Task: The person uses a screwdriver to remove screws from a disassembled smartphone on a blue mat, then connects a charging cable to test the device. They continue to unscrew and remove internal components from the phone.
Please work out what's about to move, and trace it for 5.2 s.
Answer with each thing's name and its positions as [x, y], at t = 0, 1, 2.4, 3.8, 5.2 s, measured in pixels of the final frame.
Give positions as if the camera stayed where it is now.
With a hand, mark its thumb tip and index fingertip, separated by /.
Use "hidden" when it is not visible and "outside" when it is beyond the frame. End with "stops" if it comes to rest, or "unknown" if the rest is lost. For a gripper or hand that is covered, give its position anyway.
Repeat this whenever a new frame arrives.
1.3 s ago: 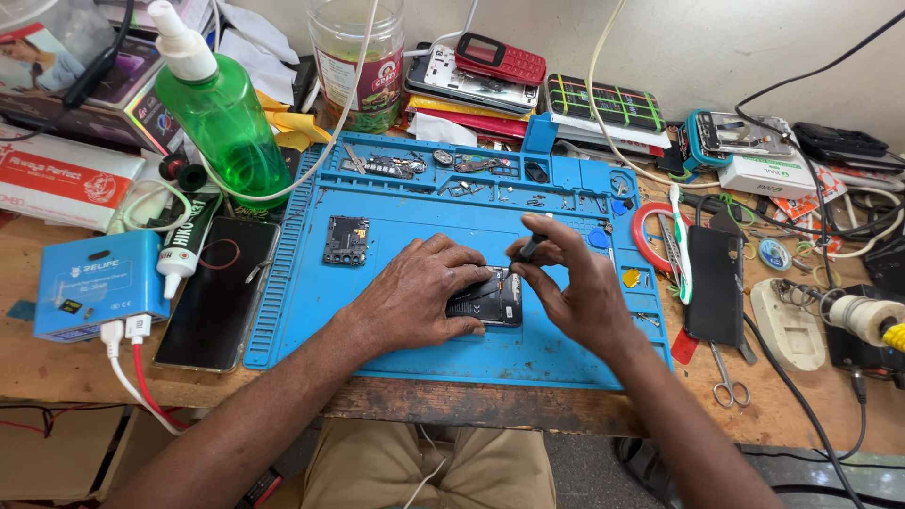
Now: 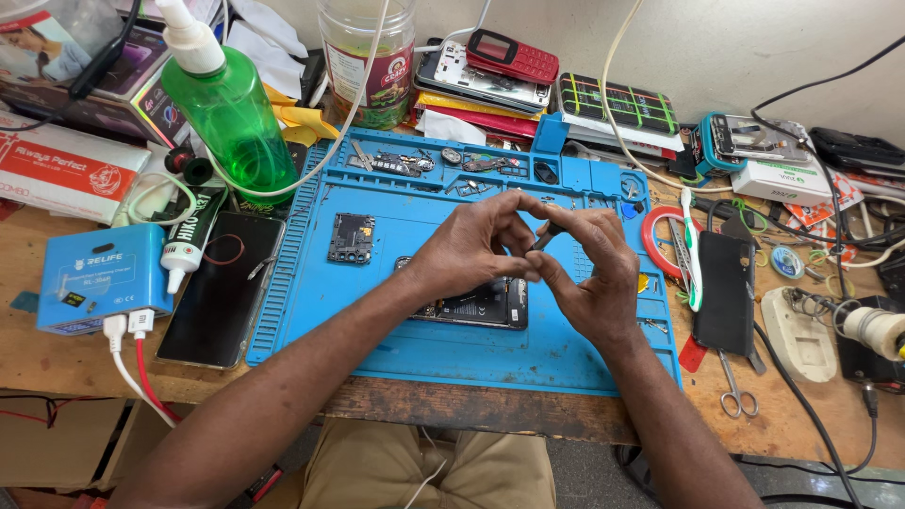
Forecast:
small black precision screwdriver: [543, 239] [546, 242] [541, 241] [605, 223] [557, 237]
left hand: [534, 270]/[545, 221] [532, 279]/[542, 230] [513, 275]/[522, 241] [443, 213]/[429, 205] [490, 334]/[495, 269]
right hand: [525, 260]/[548, 211] [541, 261]/[555, 198] [528, 267]/[553, 198] [582, 235]/[651, 178] [542, 249]/[573, 197]

